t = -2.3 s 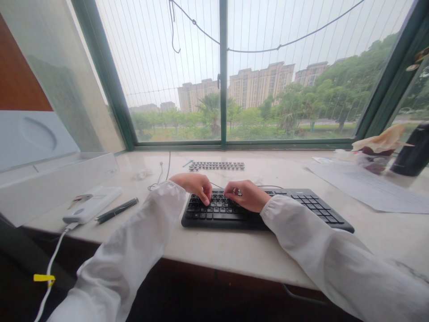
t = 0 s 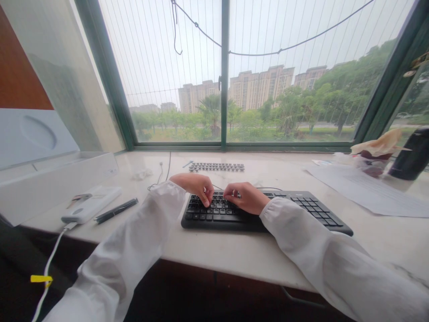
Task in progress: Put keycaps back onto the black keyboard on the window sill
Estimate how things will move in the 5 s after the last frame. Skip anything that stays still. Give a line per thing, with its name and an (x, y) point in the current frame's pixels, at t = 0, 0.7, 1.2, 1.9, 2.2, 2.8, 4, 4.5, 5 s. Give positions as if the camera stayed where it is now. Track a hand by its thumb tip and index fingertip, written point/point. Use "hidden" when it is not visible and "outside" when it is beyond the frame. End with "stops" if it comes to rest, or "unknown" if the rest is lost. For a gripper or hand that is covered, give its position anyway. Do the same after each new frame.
left hand: (208, 207)/(209, 203) (209, 209)/(210, 204) (210, 209)/(209, 204) (211, 206)/(210, 202) (210, 206)/(210, 202) (209, 209)/(210, 203) (209, 208)/(209, 193) (208, 207)/(208, 189) (207, 208)/(204, 189)

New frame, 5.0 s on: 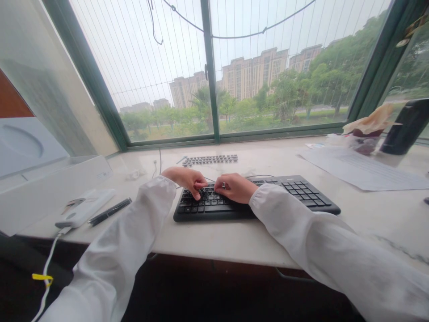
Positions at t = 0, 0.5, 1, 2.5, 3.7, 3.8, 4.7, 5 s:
left hand: (198, 201)/(195, 183) (199, 200)/(195, 183) (200, 201)/(196, 187) (199, 202)/(200, 198) stops
right hand: (218, 191)/(217, 192) (217, 191)/(216, 192) (218, 191)/(216, 192) (215, 189)/(213, 192) (209, 199)/(207, 201) stops

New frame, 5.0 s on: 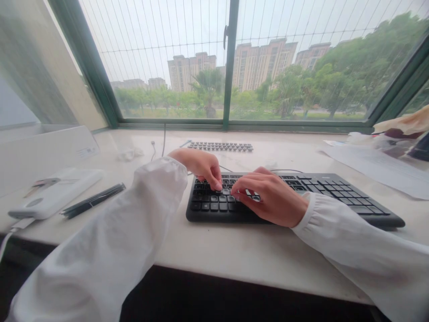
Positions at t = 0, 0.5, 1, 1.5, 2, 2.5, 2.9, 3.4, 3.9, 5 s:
right hand: (238, 194)/(234, 198) (237, 197)/(233, 200) (235, 194)/(233, 197) (234, 194)/(232, 197) (235, 195)/(231, 198) (234, 195)/(231, 199) (234, 195)/(226, 192) (230, 200)/(219, 195) (229, 199)/(219, 190) (233, 194)/(224, 192)

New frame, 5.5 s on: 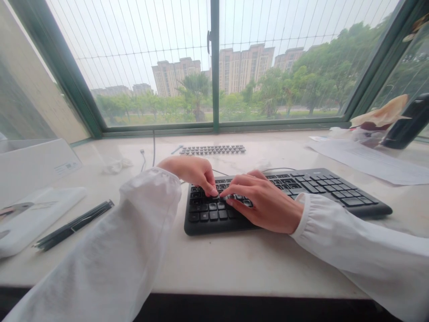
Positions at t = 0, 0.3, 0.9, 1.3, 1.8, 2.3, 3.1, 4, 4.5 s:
left hand: (218, 197)/(212, 196) (219, 198)/(211, 197) (217, 197)/(211, 197) (216, 199)/(212, 193) (216, 202)/(215, 191) (215, 205)/(211, 189) (192, 165)/(194, 163) (184, 163)/(181, 161) (188, 155)/(189, 153)
right hand: (231, 201)/(221, 199) (231, 201)/(221, 199) (231, 201)/(219, 199) (229, 206)/(217, 205) (227, 207)/(224, 211) (226, 208)/(223, 212) (254, 159)/(251, 167) (262, 158)/(265, 162) (262, 158)/(264, 162)

